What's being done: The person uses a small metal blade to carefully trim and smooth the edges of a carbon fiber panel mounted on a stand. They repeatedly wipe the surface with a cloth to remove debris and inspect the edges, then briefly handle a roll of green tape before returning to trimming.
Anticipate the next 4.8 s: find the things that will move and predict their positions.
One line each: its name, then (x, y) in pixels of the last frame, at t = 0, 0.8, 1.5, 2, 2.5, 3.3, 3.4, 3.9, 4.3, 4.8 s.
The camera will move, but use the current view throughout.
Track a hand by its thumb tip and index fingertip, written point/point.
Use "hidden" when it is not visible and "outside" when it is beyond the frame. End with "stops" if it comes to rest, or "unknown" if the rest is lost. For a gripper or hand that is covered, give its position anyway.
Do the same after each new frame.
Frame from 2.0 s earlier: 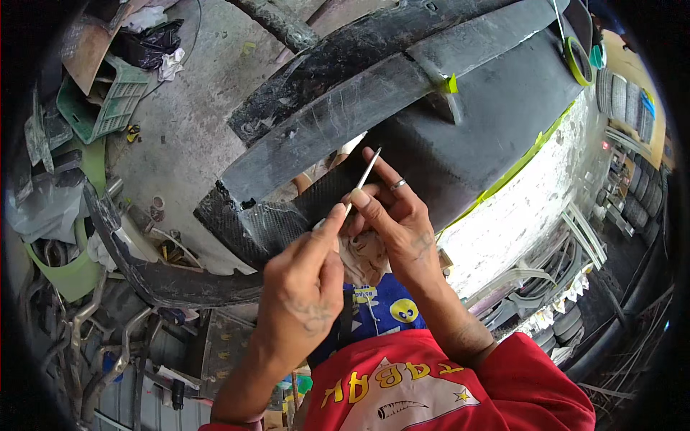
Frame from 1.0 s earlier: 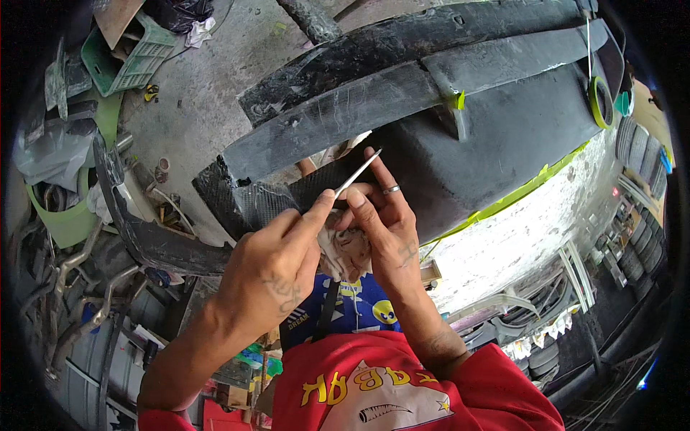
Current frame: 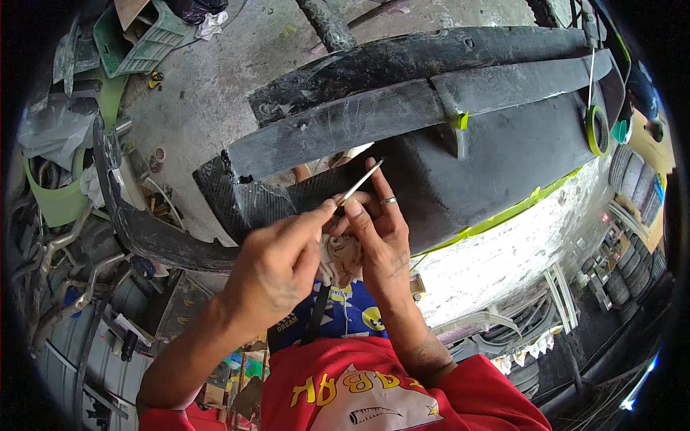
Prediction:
thin metal blade tool: (354, 189) (354, 190) (357, 191) (357, 195) (355, 201) (368, 196) (369, 195) (361, 195) (337, 198) (327, 206)
off-white wiping cloth: (342, 256) (342, 256) (342, 256) (342, 256) (342, 256) (342, 256) (342, 256) (342, 256) (336, 236) (572, 99)
left hand: (312, 236)/(326, 212) (317, 239)/(329, 209) (328, 234)/(335, 212) (335, 236)/(343, 207) (336, 247)/(336, 218) (350, 240)/(354, 212) (351, 239)/(356, 210) (349, 239)/(347, 213) (318, 255)/(316, 228) (311, 255)/(309, 228)
right hand: (348, 206)/(367, 163) (345, 206)/(361, 167) (345, 205)/(362, 165) (353, 223)/(364, 182) (394, 248)/(391, 226) (419, 191)/(405, 157) (407, 187)/(392, 149) (413, 194)/(402, 144) (356, 276)/(351, 252) (581, 139)/(590, 100)

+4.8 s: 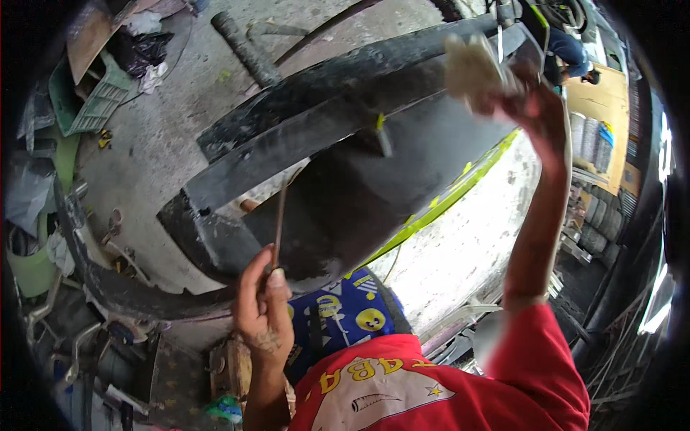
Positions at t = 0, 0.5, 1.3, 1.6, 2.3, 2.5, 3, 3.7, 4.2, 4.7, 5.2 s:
thin metal blade tool: (279, 228) (295, 228) (314, 216) (316, 218) (310, 213) (312, 219) (313, 214) (322, 217) (312, 209) (313, 217) (315, 217)
off-white wiping cloth: (477, 73) (410, 44) stops
left hand: (275, 276)/(267, 252) (288, 275)/(282, 250) (309, 261)/(305, 235) (312, 258)/(309, 232) (311, 260)/(303, 232) (305, 264)/(300, 234) (297, 262)/(300, 229) (318, 257)/(312, 228) (312, 253)/(307, 227) (303, 264)/(301, 232) (303, 268)/(303, 240)
right hand: (497, 106)/(497, 69) (398, 53)/(388, 30) (364, 200)/(346, 176) (339, 201)/(318, 168) (356, 207)/(334, 177) (350, 266)/(332, 227) (315, 263)/(319, 198) (332, 222)/(329, 167) (338, 229)/(334, 173) (334, 252)/(329, 190) (333, 256)/(324, 191)

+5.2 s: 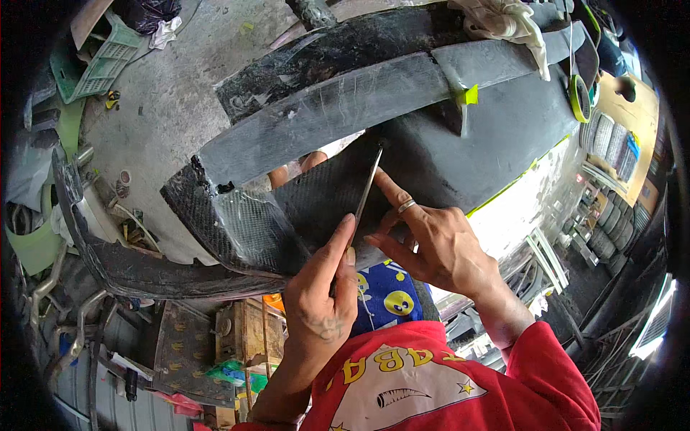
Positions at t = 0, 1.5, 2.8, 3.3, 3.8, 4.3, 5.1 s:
thin metal blade tool: (364, 196) (358, 198) (350, 195) (334, 195) (360, 195) (342, 197) (354, 194)
left hand: (346, 256)/(348, 223) (339, 258)/(342, 215) (324, 247)/(329, 209) (321, 251)/(319, 214) (339, 251)/(343, 215) (326, 253)/(326, 220) (329, 248)/(337, 205)
right hand: (379, 242)/(378, 166) (372, 248)/(373, 167) (368, 256)/(357, 204) (373, 248)/(362, 199) (377, 241)/(385, 164) (379, 221)/(394, 146) (362, 233)/(363, 173)

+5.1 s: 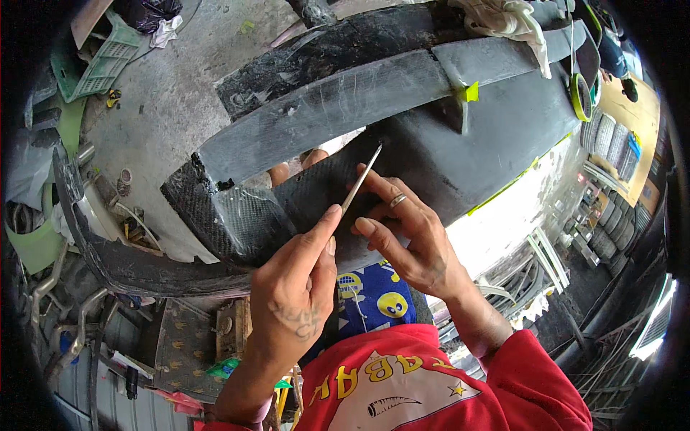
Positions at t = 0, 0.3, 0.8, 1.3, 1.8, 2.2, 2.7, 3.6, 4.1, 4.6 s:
thin metal blade tool: (355, 191) (353, 182) (346, 181) (356, 191) (352, 187) (349, 174) (355, 165) (351, 169) (346, 171) (345, 169)
left hand: (329, 245)/(338, 202) (323, 242)/(337, 200) (312, 233)/(323, 187) (335, 240)/(343, 200) (325, 244)/(334, 201) (311, 224)/(329, 187) (303, 217)/(317, 182) (308, 219)/(327, 181) (308, 213)/(328, 164) (310, 210)/(320, 186)

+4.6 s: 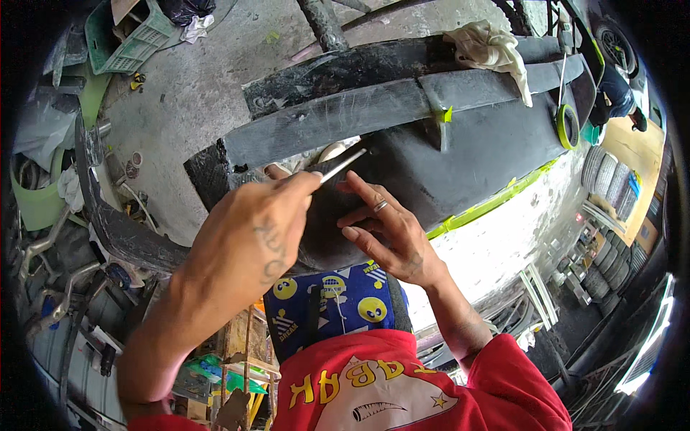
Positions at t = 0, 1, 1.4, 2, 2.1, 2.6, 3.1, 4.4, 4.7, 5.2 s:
thin metal blade tool: (334, 170) (340, 202) (341, 191) (339, 185) (337, 184) (333, 174) (337, 170) (344, 182) (346, 182) (351, 178)
left hand: (301, 200)/(312, 182) (314, 248)/(321, 216) (317, 237)/(323, 202) (305, 235)/(321, 197) (303, 230)/(321, 192) (296, 213)/(311, 189) (308, 195)/(313, 187) (325, 215)/(329, 192) (325, 217)/(330, 197) (334, 217)/(337, 196)
right hand: (351, 235)/(352, 171) (350, 218)/(359, 175) (343, 216)/(360, 165) (335, 219)/(356, 164) (336, 220)/(355, 167) (334, 215)/(353, 163) (340, 201)/(353, 157) (347, 202)/(355, 158) (349, 204)/(360, 156) (370, 187)/(388, 137)

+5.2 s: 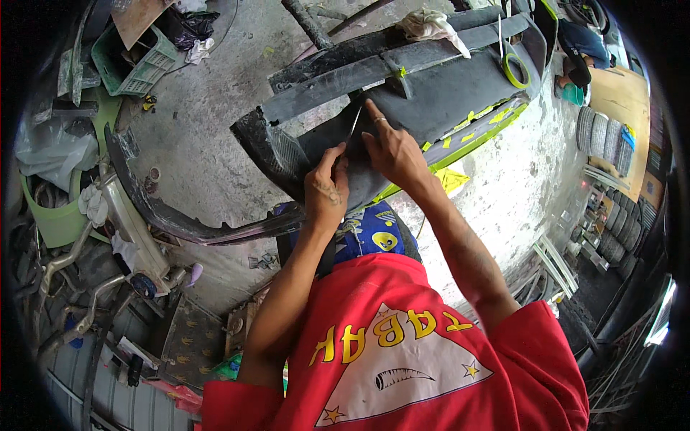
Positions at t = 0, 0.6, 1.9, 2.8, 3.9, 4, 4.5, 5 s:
thin metal blade tool: (351, 131) (335, 143) (321, 180) (319, 162) (310, 191) (308, 193) (301, 198) (290, 195)
left hand: (343, 161)/(343, 146) (330, 174)/(330, 161) (317, 204)/(313, 188) (295, 190)/(304, 168) (278, 217)/(288, 194) (276, 221)/(284, 202) (266, 223)/(274, 204) (256, 221)/(264, 203)
right hand: (366, 137)/(374, 101) (377, 160)/(377, 130) (324, 172)/(311, 152) (335, 153)/(317, 157) (338, 188)/(330, 183) (338, 189)/(330, 184) (337, 202)/(332, 192) (362, 186)/(392, 147)

